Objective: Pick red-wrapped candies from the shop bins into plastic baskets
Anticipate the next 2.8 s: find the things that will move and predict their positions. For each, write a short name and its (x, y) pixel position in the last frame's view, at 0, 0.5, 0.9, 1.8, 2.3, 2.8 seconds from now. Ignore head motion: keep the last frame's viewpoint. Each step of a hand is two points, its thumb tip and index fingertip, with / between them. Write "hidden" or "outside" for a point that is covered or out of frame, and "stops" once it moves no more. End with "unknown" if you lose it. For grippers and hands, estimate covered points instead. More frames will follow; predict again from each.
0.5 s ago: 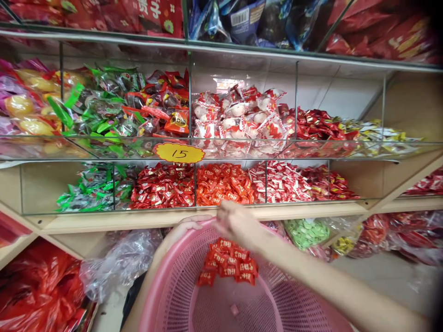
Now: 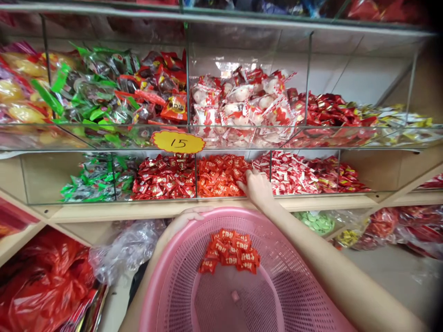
red-wrapped candy: hidden (249, 178) (219, 225) (207, 256) stops
red-wrapped candy: hidden hidden hidden hidden (242, 180) (216, 238)
right hand: (239, 180)/(246, 178) (245, 182)/(249, 182) (220, 228)/(227, 229) (233, 188)/(235, 183) (238, 188)/(242, 185) (217, 246)/(217, 240)

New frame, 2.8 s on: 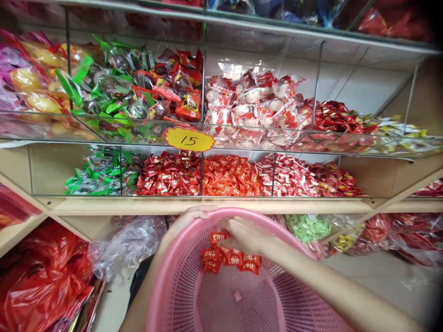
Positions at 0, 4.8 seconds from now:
right hand: (221, 245)/(220, 239) (223, 256)/(227, 249)

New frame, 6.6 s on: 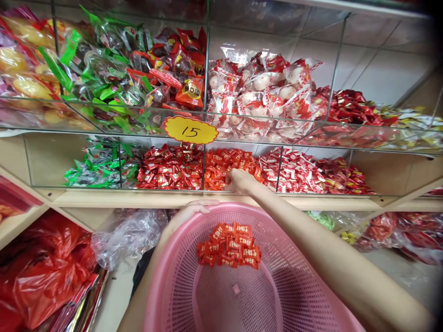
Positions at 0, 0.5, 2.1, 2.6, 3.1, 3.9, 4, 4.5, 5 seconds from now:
red-wrapped candy: (228, 178) (236, 238) hidden hidden hidden hidden hidden hidden hidden
red-wrapped candy: hidden hidden (238, 179) (236, 225) (233, 234) hidden hidden hidden hidden
red-wrapped candy: hidden hidden hidden hidden hidden (252, 173) (252, 173) (229, 224) (229, 223)
right hand: (225, 190)/(227, 185) (238, 243)/(239, 239) (233, 186)/(239, 186) (242, 233)/(243, 229) (236, 241)/(239, 237) (256, 179)/(252, 175) (259, 178)/(254, 177) (236, 218)/(236, 221) (247, 187)/(242, 186)

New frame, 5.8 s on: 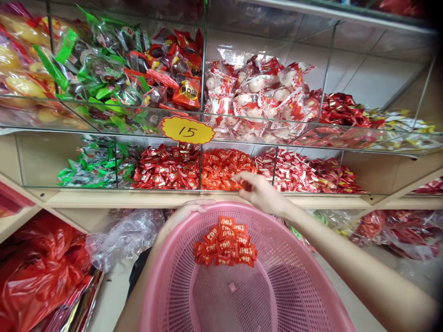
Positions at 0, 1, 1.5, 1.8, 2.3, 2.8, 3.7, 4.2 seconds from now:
red-wrapped candy: (244, 184) (243, 223) (237, 223) (231, 221) (234, 223) (235, 224) (235, 224) hidden
red-wrapped candy: hidden hidden hidden hidden hidden hidden (237, 172) (214, 231)
right hand: (239, 191)/(231, 187) (259, 225)/(249, 225) (252, 222)/(240, 217) (243, 222)/(231, 220) (237, 229)/(232, 221) (239, 177)/(247, 180) (235, 180)/(241, 181) (217, 240)/(220, 232)

